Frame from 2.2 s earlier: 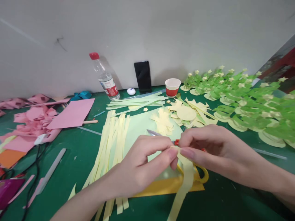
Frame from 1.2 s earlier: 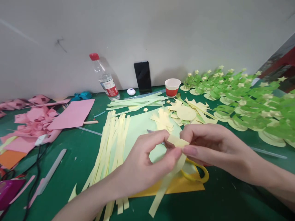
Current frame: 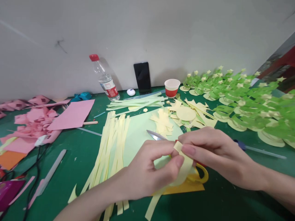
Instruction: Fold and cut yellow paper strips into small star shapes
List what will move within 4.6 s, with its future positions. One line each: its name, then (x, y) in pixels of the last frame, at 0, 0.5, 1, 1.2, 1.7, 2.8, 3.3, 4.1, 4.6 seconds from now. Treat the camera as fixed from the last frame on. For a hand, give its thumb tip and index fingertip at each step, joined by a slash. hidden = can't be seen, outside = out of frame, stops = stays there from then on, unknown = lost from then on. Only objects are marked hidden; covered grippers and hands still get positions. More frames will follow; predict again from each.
pale yellow paper strip: (183, 169) (176, 171) (174, 172) (147, 156) (148, 160) (153, 158) (148, 150) (169, 129) (168, 128)
left hand: (181, 157)/(175, 176) (177, 150)/(183, 173) (192, 158)/(178, 146) (186, 140)/(172, 143) (184, 137)/(167, 144) (179, 144)/(179, 147) (180, 139)/(176, 135) (171, 135)/(171, 140) (176, 138)/(174, 143)
right hand: (175, 145)/(199, 167) (170, 150)/(188, 171) (176, 145)/(201, 170) (176, 141)/(191, 166) (167, 145)/(198, 157) (171, 153)/(183, 167) (173, 141)/(185, 152) (178, 141)/(179, 155) (176, 145)/(176, 154)

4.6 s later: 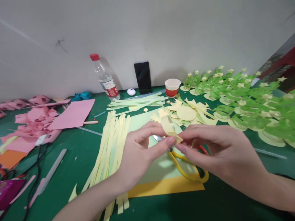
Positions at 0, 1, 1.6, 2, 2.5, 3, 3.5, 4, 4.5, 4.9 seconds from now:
pale yellow paper strip: (169, 128) (173, 133) (173, 128) (182, 133) (181, 127) (180, 125) (177, 127) (176, 128) (181, 128) (183, 129)
left hand: (177, 138)/(175, 143) (179, 144)/(174, 149) (173, 144)/(181, 151) (175, 151)/(179, 159) (178, 146)/(173, 155) (175, 140)/(173, 158) (178, 142)/(179, 162) (180, 143)/(182, 157) (177, 146)/(182, 165) (179, 149)/(181, 168)
right hand: (177, 144)/(177, 154) (176, 149)/(204, 166) (187, 152)/(206, 168) (184, 156)/(205, 174) (179, 148)/(187, 152) (169, 152)/(185, 149) (172, 149)/(184, 146) (172, 146)/(178, 143) (171, 149)/(185, 151) (172, 146)/(188, 148)

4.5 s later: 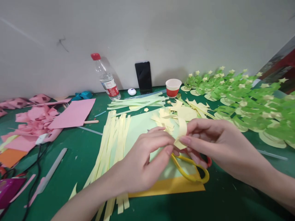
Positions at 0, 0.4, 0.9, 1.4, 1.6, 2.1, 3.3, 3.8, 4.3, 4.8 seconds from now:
pale yellow paper strip: (183, 128) (185, 129) (183, 132) (181, 130) (183, 130) (172, 127) (155, 133) (148, 129) (143, 146) (172, 157)
left hand: (179, 146)/(183, 165) (181, 149)/(183, 168) (184, 150)/(180, 170) (175, 142)/(177, 170) (174, 144)/(174, 167) (171, 136)/(178, 154) (178, 136)/(177, 136) (178, 138)/(175, 141) (178, 136)/(178, 142) (174, 138)/(178, 140)
right hand: (173, 149)/(187, 151) (173, 146)/(190, 148) (177, 147)/(191, 154) (186, 138)/(185, 161) (185, 141)/(180, 158) (185, 138)/(184, 152) (183, 137)/(178, 147) (179, 141)/(184, 152) (177, 145)/(197, 161) (175, 145)/(183, 168)

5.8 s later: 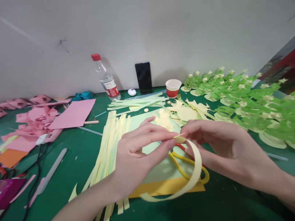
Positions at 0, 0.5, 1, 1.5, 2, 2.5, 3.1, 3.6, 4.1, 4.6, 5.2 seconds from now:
pale yellow paper strip: (197, 169) (217, 152) (217, 147) (226, 153) (182, 141) (146, 166) (163, 163) (167, 164) (192, 156) (214, 166) (220, 165)
left hand: (175, 142)/(186, 145) (176, 139)/(180, 139) (172, 134)/(175, 131) (168, 137)/(179, 144) (176, 144)/(182, 147) (178, 140)/(180, 150) (175, 144)/(182, 148) (177, 141)/(181, 147) (173, 145)/(186, 153) (176, 149)/(184, 161) (178, 144)/(182, 147)
right hand: (182, 148)/(180, 150) (177, 142)/(192, 154) (172, 141)/(188, 148) (177, 141)/(177, 146) (173, 144)/(188, 146) (171, 147)/(188, 153) (178, 143)/(184, 152) (178, 144)/(190, 163) (184, 148)/(202, 164) (180, 149)/(185, 164) (179, 149)/(188, 159)

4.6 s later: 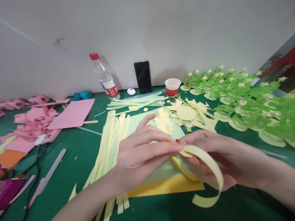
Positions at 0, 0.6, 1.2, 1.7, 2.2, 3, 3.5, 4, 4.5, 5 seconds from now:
pale yellow paper strip: (213, 166) (219, 165) (228, 152) (197, 166) (172, 164) (161, 162) (134, 153) (106, 139) (131, 161) (144, 164)
left hand: (175, 149)/(184, 160) (177, 143)/(181, 146) (177, 145)/(172, 168) (172, 139)/(168, 167) (176, 143)/(162, 165) (169, 138)/(184, 143) (167, 128)/(169, 137) (170, 136)/(174, 137) (175, 143)/(185, 145) (174, 140)/(183, 147)
right hand: (179, 148)/(184, 163) (178, 148)/(187, 158) (174, 144)/(197, 163) (178, 141)/(173, 150) (184, 143)/(173, 152) (176, 142)/(183, 147) (185, 134)/(183, 142) (183, 141)/(181, 151) (183, 146)/(178, 158) (179, 144)/(182, 151)

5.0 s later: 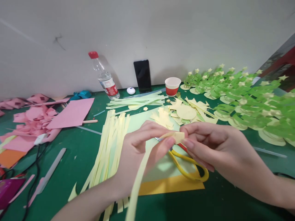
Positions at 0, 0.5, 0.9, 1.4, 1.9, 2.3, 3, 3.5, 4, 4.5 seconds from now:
pale yellow paper strip: (143, 163) (105, 146) (209, 173) (219, 159) (225, 139) (198, 95) (182, 169) (176, 171) (165, 127) (149, 127)
left hand: (174, 139)/(183, 147) (169, 140)/(190, 139) (165, 141)/(195, 142) (165, 136)/(179, 144) (175, 140)/(177, 141) (176, 138)/(177, 138) (177, 135)/(174, 133) (176, 138)/(178, 139) (180, 142)/(184, 146) (176, 135)/(177, 141)
right hand: (179, 143)/(182, 150) (180, 144)/(185, 150) (177, 150)/(189, 151) (174, 131)/(194, 154) (178, 140)/(184, 143) (175, 140)/(187, 146) (182, 131)/(172, 137) (195, 142)/(180, 145) (179, 143)/(186, 152) (182, 136)/(174, 142)

